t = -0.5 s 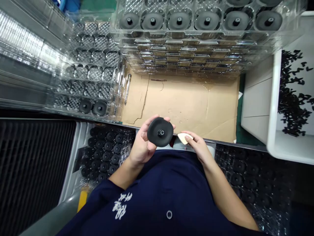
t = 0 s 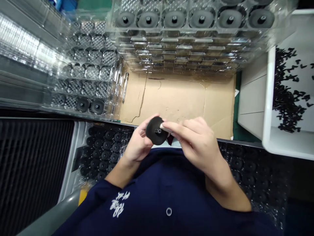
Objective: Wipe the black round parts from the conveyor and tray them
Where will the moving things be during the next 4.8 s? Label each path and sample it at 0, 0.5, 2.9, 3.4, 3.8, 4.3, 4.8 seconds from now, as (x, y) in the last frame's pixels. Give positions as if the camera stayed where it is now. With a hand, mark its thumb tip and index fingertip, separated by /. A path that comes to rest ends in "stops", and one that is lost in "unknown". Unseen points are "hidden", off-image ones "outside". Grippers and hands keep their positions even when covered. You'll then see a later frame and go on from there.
black round part: (160, 130) (164, 130) (159, 140) (165, 139) (163, 136) (161, 132) (147, 129)
cream wedge sponge: (164, 127) (161, 135) (158, 147) (172, 131) (148, 132) (184, 129) (173, 132)
right hand: (168, 132)/(154, 125) (173, 139)/(155, 137) (166, 151)/(156, 142) (176, 138)/(166, 129) (157, 135)/(146, 126) (180, 129)/(177, 124) (172, 130)/(167, 127)

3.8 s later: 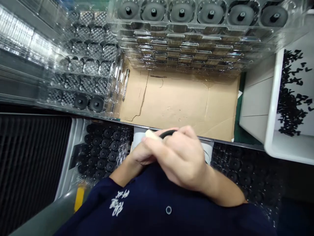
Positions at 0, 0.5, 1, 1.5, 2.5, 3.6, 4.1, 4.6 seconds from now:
black round part: (167, 138) (165, 134) (149, 130) (146, 130) (174, 135) outside stops
cream wedge sponge: (152, 135) (185, 131) (175, 133) (156, 139) (186, 115) stops
right hand: (162, 139)/(151, 129) (182, 130)/(179, 126) (174, 131)/(169, 129) (161, 139)/(152, 136) (182, 144)/(179, 131) (214, 121)/(205, 125) (216, 121)/(207, 124) (212, 118)/(204, 122)

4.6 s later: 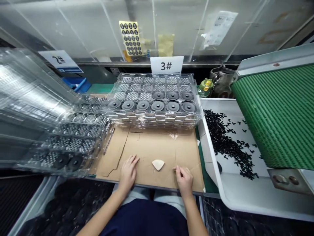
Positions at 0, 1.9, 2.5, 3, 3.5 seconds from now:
black round part: (219, 168) (184, 165) (180, 169) (142, 198) (132, 190)
left hand: (132, 168)/(140, 159) (128, 176)/(138, 169) unknown
right hand: (177, 166)/(173, 170) (176, 173)/(180, 153) (165, 173)/(178, 161) (125, 216)/(128, 179) (152, 168)/(157, 156)

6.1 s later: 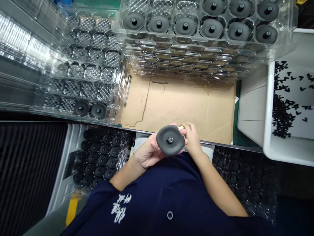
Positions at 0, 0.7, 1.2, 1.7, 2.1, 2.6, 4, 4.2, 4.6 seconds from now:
black round part: (170, 140) (166, 140) (170, 141) (175, 143) (183, 145) (179, 142) (180, 153) (178, 150) (175, 143)
cream wedge sponge: (181, 128) (165, 130) (174, 155) (200, 127) (216, 134) (184, 131) (189, 140) (172, 146) (189, 142)
left hand: (155, 139)/(174, 123) (166, 142)/(165, 122) unknown
right hand: (179, 132)/(178, 126) (166, 139)/(158, 131) (181, 153)/(166, 149) (198, 128)/(191, 119) (207, 140)/(204, 127) (192, 137)/(178, 134) (194, 146)/(176, 144) (193, 144)/(178, 138) (187, 139)/(184, 134)

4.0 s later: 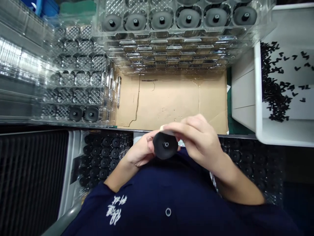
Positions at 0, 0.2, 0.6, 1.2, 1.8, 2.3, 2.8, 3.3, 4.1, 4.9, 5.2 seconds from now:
black round part: (165, 145) (164, 142) (160, 136) (158, 132) (159, 134) (161, 124) (155, 131) (153, 131) (170, 141) (170, 143) (174, 146)
cream wedge sponge: (166, 130) (151, 138) (181, 135) (178, 125) (172, 130) (178, 124) (159, 145) (182, 114) (185, 114) stops
right hand: (174, 136)/(157, 135) (174, 134)/(158, 129) (179, 132)/(177, 127) (179, 124)/(175, 119) (173, 133)/(163, 128) (181, 122)/(178, 118) (160, 140)/(150, 136) (185, 113)/(183, 108) (182, 137)/(181, 124) (177, 147)/(172, 132) (181, 151)/(181, 141)

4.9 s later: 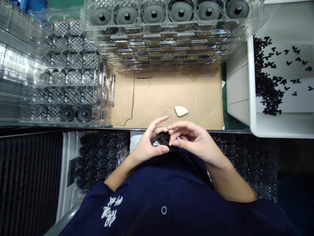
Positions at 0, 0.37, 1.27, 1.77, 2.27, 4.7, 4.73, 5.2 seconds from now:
black round part: (164, 140) (168, 142) (205, 143) (267, 199) (262, 194) hidden hidden hidden
left hand: (169, 150)/(166, 117) (173, 156)/(171, 119) (207, 146)/(206, 131) (211, 151)/(207, 146) (205, 144)/(201, 141) (147, 141)/(149, 141) (151, 140)/(152, 140) (174, 111)/(174, 118)
right hand: (171, 143)/(167, 128) (175, 147)/(175, 137) (204, 145)/(200, 140) (262, 197)/(266, 201) (241, 178)/(245, 181) (198, 144)/(193, 139) (202, 145)/(197, 141) unknown

